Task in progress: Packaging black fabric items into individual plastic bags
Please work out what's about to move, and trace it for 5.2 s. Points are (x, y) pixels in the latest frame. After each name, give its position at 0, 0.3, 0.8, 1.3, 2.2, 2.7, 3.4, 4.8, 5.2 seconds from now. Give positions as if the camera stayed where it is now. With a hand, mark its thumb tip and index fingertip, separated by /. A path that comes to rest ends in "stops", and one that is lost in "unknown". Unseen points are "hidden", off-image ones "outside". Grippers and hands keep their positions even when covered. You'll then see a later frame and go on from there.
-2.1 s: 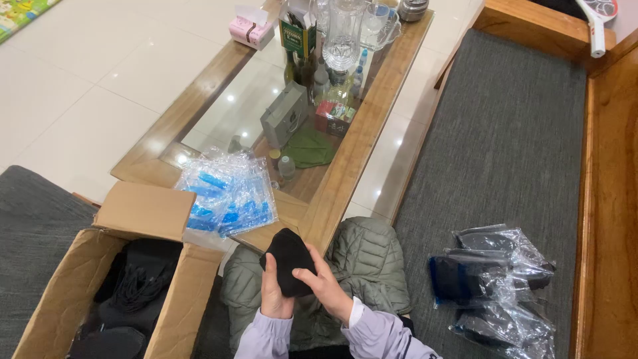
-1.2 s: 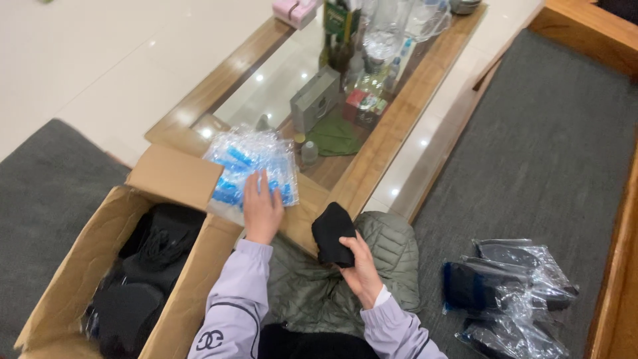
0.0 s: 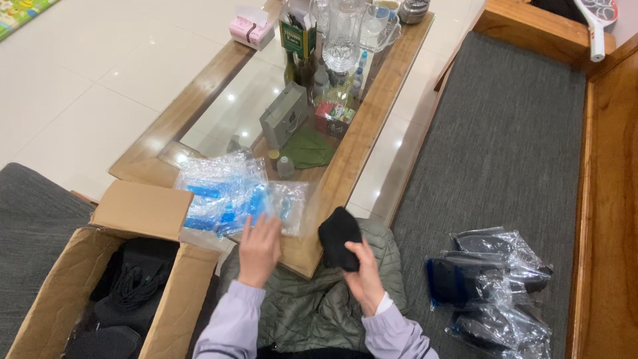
folded black fabric masks: (340, 239) (353, 233) (330, 240) (324, 248) (313, 254) (312, 242) (298, 261) (426, 250) (430, 278)
clear plastic bag with blue strip: (273, 207) (288, 222) (284, 214) (287, 213) (292, 236) (308, 242) (305, 262) (432, 245) (440, 277)
left hand: (279, 231)/(283, 219) (284, 255)/(287, 236) (303, 235)/(302, 224) (301, 230)/(301, 224) (288, 252)/(270, 237) (312, 261)/(313, 247) (284, 263)/(289, 248) (249, 267)/(256, 247) (249, 264)/(256, 246)
right hand: (347, 245)/(350, 236) (356, 234)/(362, 222) (334, 244)/(337, 231) (326, 250)/(326, 237) (321, 246)/(317, 240) (314, 250)/(321, 224) (327, 250)/(337, 230) (428, 252)/(449, 249) (433, 286)/(452, 282)

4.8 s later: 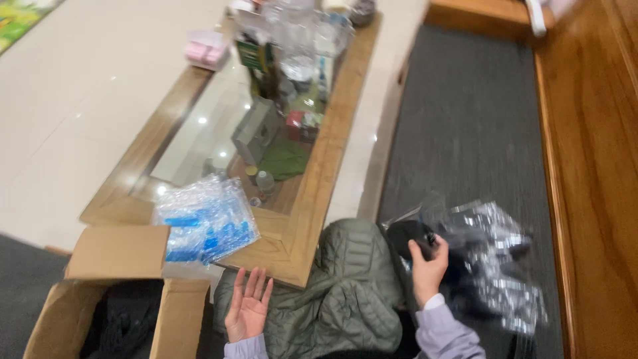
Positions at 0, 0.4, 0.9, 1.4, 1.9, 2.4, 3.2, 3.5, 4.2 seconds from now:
folded black fabric masks: (410, 239) (422, 265) (448, 271) (450, 290) stops
clear plastic bag with blue strip: (414, 233) (430, 262) (454, 269) (449, 292) stops
left hand: (238, 291)/(242, 269) (237, 288)/(243, 268) (239, 289)/(244, 270) (239, 289)/(245, 269) (255, 298)/(252, 279) outside outside outside outside
right hand: (412, 241)/(431, 234) (424, 272)/(441, 265) (453, 278)/(475, 275) (488, 290)/(531, 291) (338, 252)/(336, 230) (335, 259)/(335, 242) stops

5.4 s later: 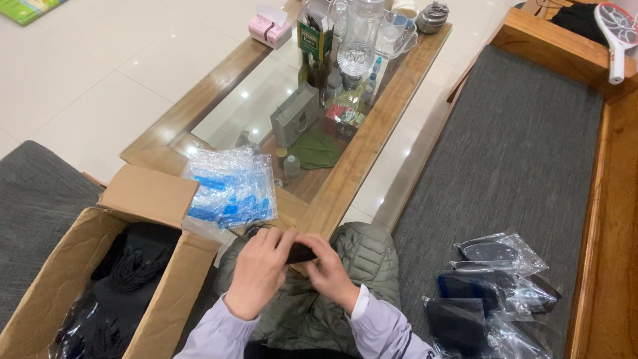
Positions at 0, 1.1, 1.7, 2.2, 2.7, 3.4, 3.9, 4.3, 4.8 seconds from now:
stack of black fabric masks: (289, 250) (298, 241) (295, 226) (275, 250) (274, 251) (270, 251) (244, 266) (253, 259) (254, 258)
left hand: (276, 258)/(293, 234) (284, 252)/(301, 227) (306, 264)/(300, 251) (292, 257)/(286, 247) (293, 257)/(289, 249) (286, 258)/(284, 248) (256, 273)/(259, 263) (267, 267)/(261, 251) (268, 267)/(266, 256)
right hand: (313, 264)/(296, 239) (312, 250)/(305, 233) (310, 236)/(316, 218) (298, 256)/(307, 229) (301, 256)/(303, 242) (303, 249)/(305, 248) (316, 232)/(319, 232) (308, 236)/(315, 219) (309, 237)/(316, 221)

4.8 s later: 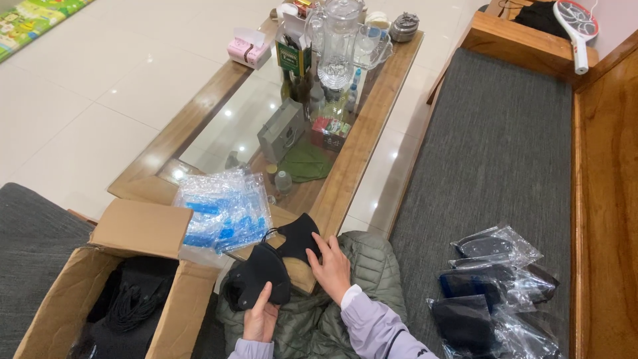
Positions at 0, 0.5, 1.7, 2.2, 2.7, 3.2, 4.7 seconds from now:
black fabric mask: hidden hidden (271, 263) (297, 239) stops
right hand: (308, 250)/(314, 233) (282, 268)/(282, 248) (285, 275)/(284, 267) (312, 243)/(314, 242) (309, 244)/(311, 232) (309, 245)/(310, 233) (278, 275)/(275, 254)

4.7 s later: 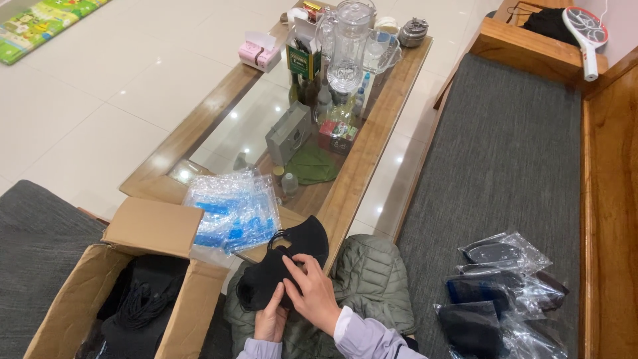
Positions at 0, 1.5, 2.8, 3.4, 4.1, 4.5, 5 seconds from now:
black fabric mask: hidden (284, 264) (306, 237) (311, 236) stops
right hand: (287, 278)/(285, 257) (287, 281)/(290, 277) (307, 262)/(309, 239) (310, 259)/(312, 237) (284, 272)/(280, 247) (285, 271)/(284, 259) (288, 287)/(288, 281)

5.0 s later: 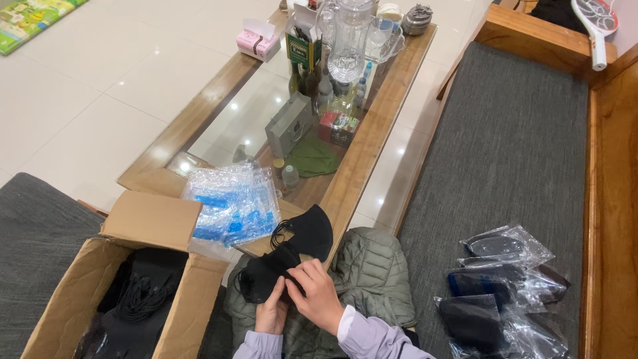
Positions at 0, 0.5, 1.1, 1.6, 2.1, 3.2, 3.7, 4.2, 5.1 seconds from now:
black fabric mask: (285, 259) (285, 260) (307, 233) stops
right hand: (288, 279)/(287, 273) (299, 267)/(297, 265) (326, 237)/(328, 225) (323, 241)/(324, 224) (323, 241)/(323, 226) (323, 244)/(319, 230) (288, 261)/(287, 244) (284, 263)/(284, 261) (288, 286)/(286, 278)

